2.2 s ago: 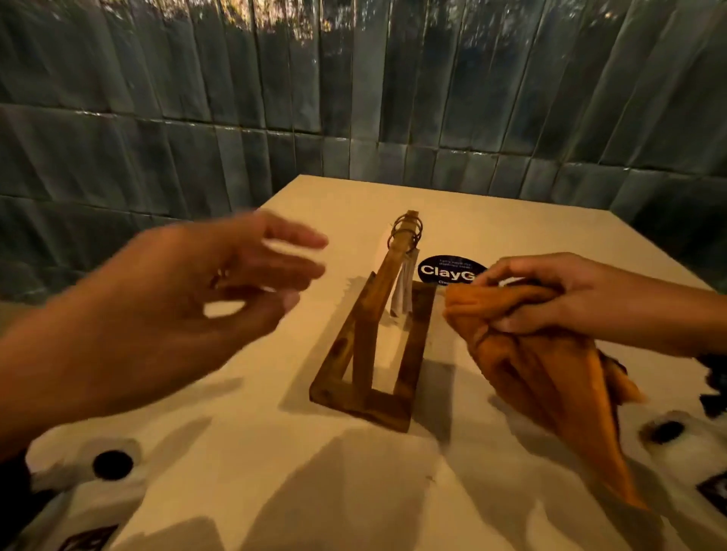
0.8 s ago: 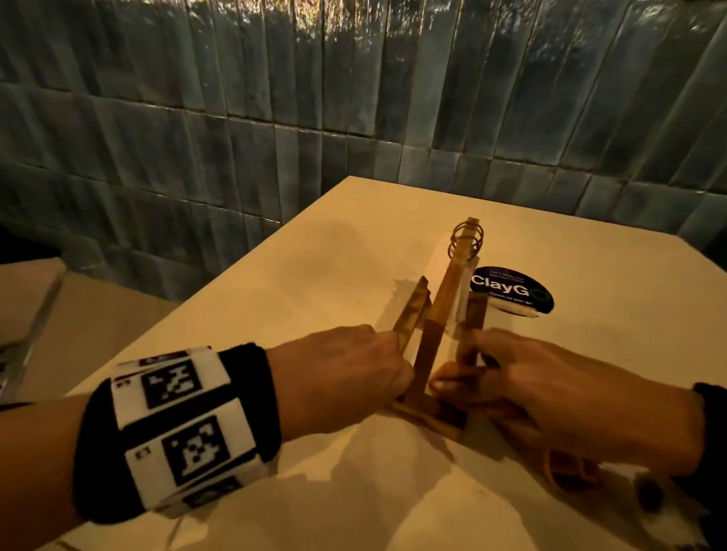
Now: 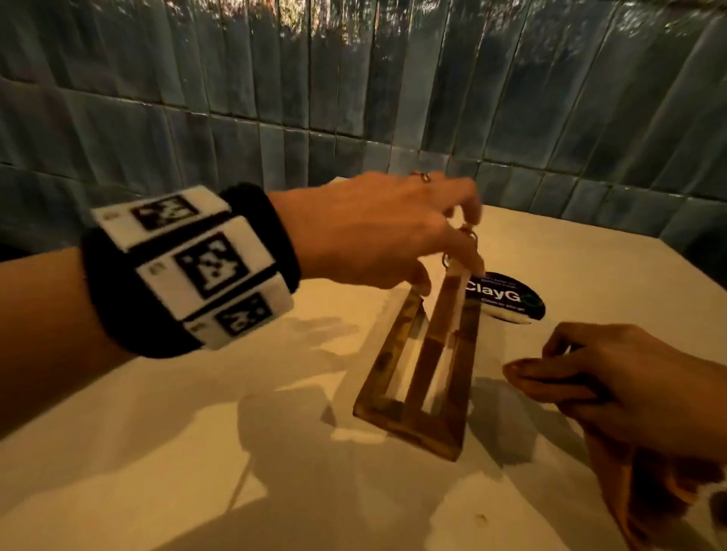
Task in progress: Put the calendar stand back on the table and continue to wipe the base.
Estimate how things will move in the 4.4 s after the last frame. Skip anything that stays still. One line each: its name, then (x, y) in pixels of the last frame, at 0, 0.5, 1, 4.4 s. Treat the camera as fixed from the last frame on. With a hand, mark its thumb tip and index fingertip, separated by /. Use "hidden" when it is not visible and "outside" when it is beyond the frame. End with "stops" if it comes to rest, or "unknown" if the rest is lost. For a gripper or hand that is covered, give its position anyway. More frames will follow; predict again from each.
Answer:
wooden calendar stand with hanging cards: (432, 347) (500, 310) (468, 334) (446, 329)
orange cloth: (636, 471) outside (703, 450) (633, 419)
left hand: (437, 281)/(494, 258) (548, 240)/(521, 227) (527, 271)/(501, 245) (374, 427)/(375, 390)
right hand: (531, 404)/(482, 370) (660, 334)/(617, 303) (614, 357)/(580, 329) (585, 354)/(566, 363)

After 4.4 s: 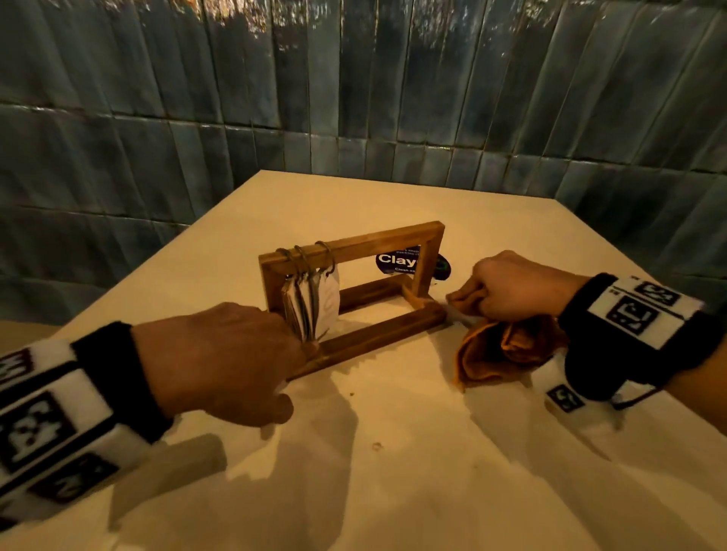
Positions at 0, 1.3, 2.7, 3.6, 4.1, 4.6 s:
wooden calendar stand with hanging cards: (354, 298) (334, 309) (353, 298) stops
orange cloth: (505, 347) (425, 351) (451, 372) (454, 382) stops
left hand: (290, 392)/(295, 362) (324, 293)/(337, 266) (316, 291)/(334, 236) (360, 270)/(310, 261) (390, 254)/(385, 235) (336, 258)/(334, 244)
right hand: (468, 301)/(455, 311) (368, 289)/(359, 272) (380, 344)/(368, 335) (390, 360)/(372, 346) (390, 364)/(372, 350) (391, 368)/(374, 353)

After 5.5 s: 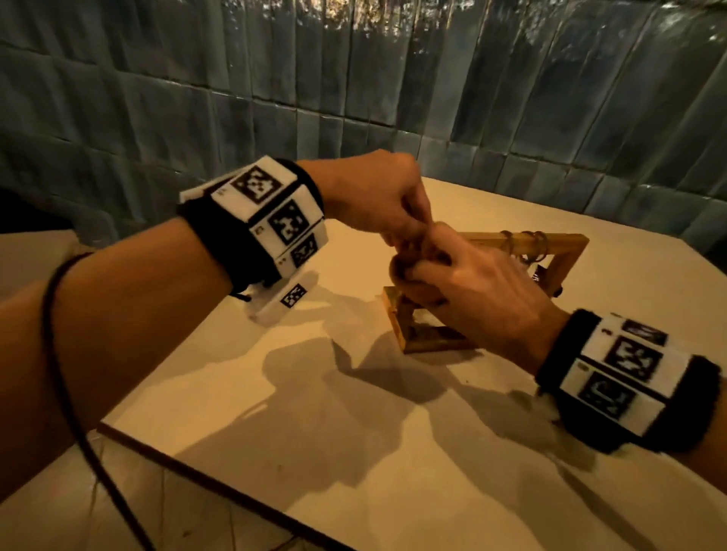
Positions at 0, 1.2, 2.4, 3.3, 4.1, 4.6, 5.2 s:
wooden calendar stand with hanging cards: (488, 273) (483, 278) (480, 282) (482, 283) (485, 278) (481, 278) (478, 299)
orange cloth: (411, 273) (457, 334) (499, 371) (484, 379) (472, 359) (494, 371) (552, 411)
left hand: (435, 231)/(436, 240) (443, 234)/(437, 238) (443, 236)/(438, 239) (445, 238)/(437, 240) (444, 237)/(436, 239) (446, 236)/(435, 240) (500, 261)/(489, 247)
right hand: (422, 318)/(409, 289) (421, 321)/(395, 295) (425, 319)/(420, 301) (411, 334)/(393, 319) (425, 317)/(426, 299) (416, 322)/(408, 306) (492, 388)/(450, 337)

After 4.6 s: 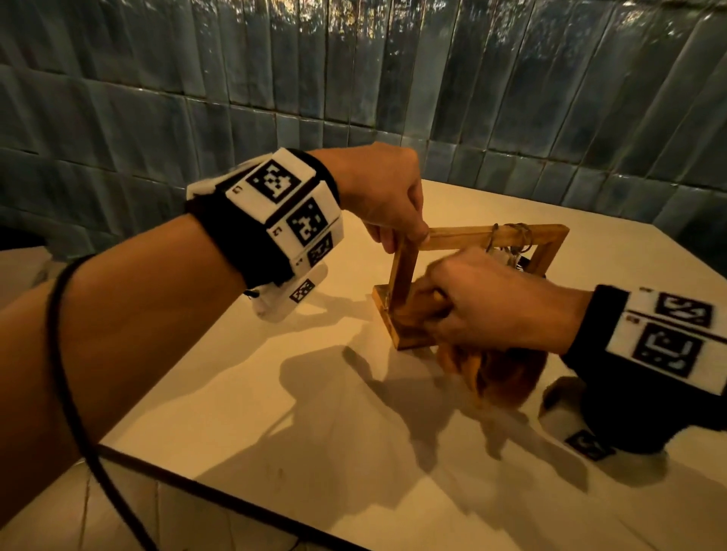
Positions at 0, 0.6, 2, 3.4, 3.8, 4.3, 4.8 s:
wooden calendar stand with hanging cards: (468, 270) (467, 291) (481, 290) (509, 281) (509, 281) (509, 281) (458, 300)
orange cloth: (486, 361) (544, 394) (505, 425) (568, 437) (525, 451) (525, 433) (528, 369)
left hand: (432, 231)/(422, 236) (486, 253)/(475, 240) (500, 259)/(491, 256) (489, 361)/(500, 345) (498, 357)/(493, 348) (501, 357)/(522, 344) (515, 231)/(485, 236)
right hand: (408, 318)/(399, 303) (486, 377)/(442, 331) (433, 371)/(421, 340) (512, 335)/(482, 322) (501, 377)/(474, 349) (510, 340)/(475, 341) (484, 353)/(461, 297)

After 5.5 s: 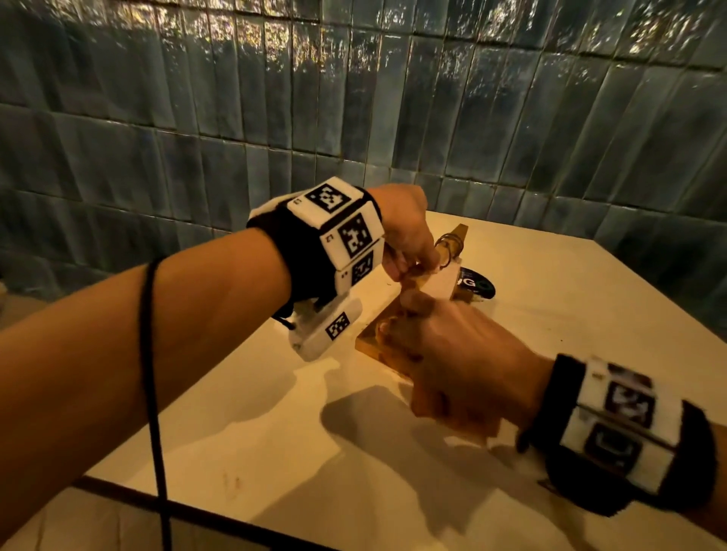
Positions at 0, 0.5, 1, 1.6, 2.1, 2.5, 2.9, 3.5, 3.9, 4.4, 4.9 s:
wooden calendar stand with hanging cards: (426, 290) (422, 301) (425, 291) (427, 300) (430, 294) (440, 290) (437, 270) (442, 285) (441, 287) (443, 285) (449, 284)
orange cloth: (449, 403) (461, 353) (447, 355) (477, 323) (483, 304) (484, 282) (493, 363) (485, 265) (494, 283) (493, 299) (482, 307)
left hand: (440, 263)/(423, 262) (429, 316)/(411, 287) (430, 292)/(416, 275) (436, 295)/(421, 281) (434, 293)/(422, 281) (444, 292)/(435, 283) (432, 298)/(434, 279) (451, 294)/(442, 282) (453, 295)/(440, 287) (456, 294)/(443, 285) (461, 293)/(452, 285)
right hand: (390, 368)/(369, 334) (433, 289)/(436, 269) (429, 279)/(424, 271) (441, 252)/(420, 236) (449, 240)/(428, 227) (454, 224)/(436, 217) (441, 301)/(404, 277) (454, 216)/(439, 211) (459, 230)/(439, 221) (455, 240)/(435, 230) (455, 268)/(449, 257)

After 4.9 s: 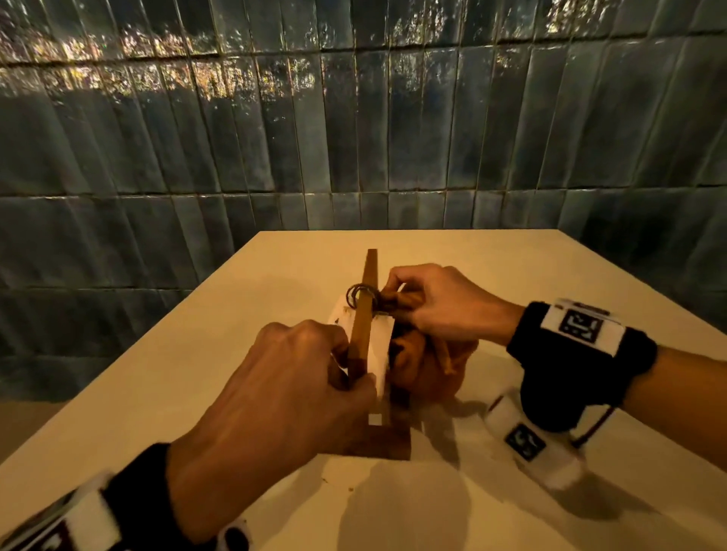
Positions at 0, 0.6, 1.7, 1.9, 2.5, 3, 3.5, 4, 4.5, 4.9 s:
wooden calendar stand with hanging cards: (369, 358) (353, 354) (364, 359) (367, 356) (362, 356) (353, 354) (349, 373) (338, 361) stops
orange cloth: (429, 361) (442, 350) (529, 339) (502, 340) (476, 379) (439, 428) (511, 417) (396, 490) (473, 433) (459, 458)
left hand: (387, 367)/(374, 357) (317, 332)/(327, 289) (346, 300)/(353, 266) (413, 286)/(408, 263) (403, 279)/(396, 272) (402, 281)/(406, 265) (326, 339)/(275, 311) (306, 352)/(293, 338) (306, 355)/(295, 339) (308, 357)/(295, 344)
right hand: (391, 316)/(378, 308) (402, 283)/(411, 274) (485, 285)/(486, 271) (452, 284)/(451, 272) (417, 356)/(408, 338) (366, 414)/(353, 397) (428, 402)/(402, 390) (318, 502)/(283, 482) (404, 432)/(391, 408) (375, 446)/(361, 431)

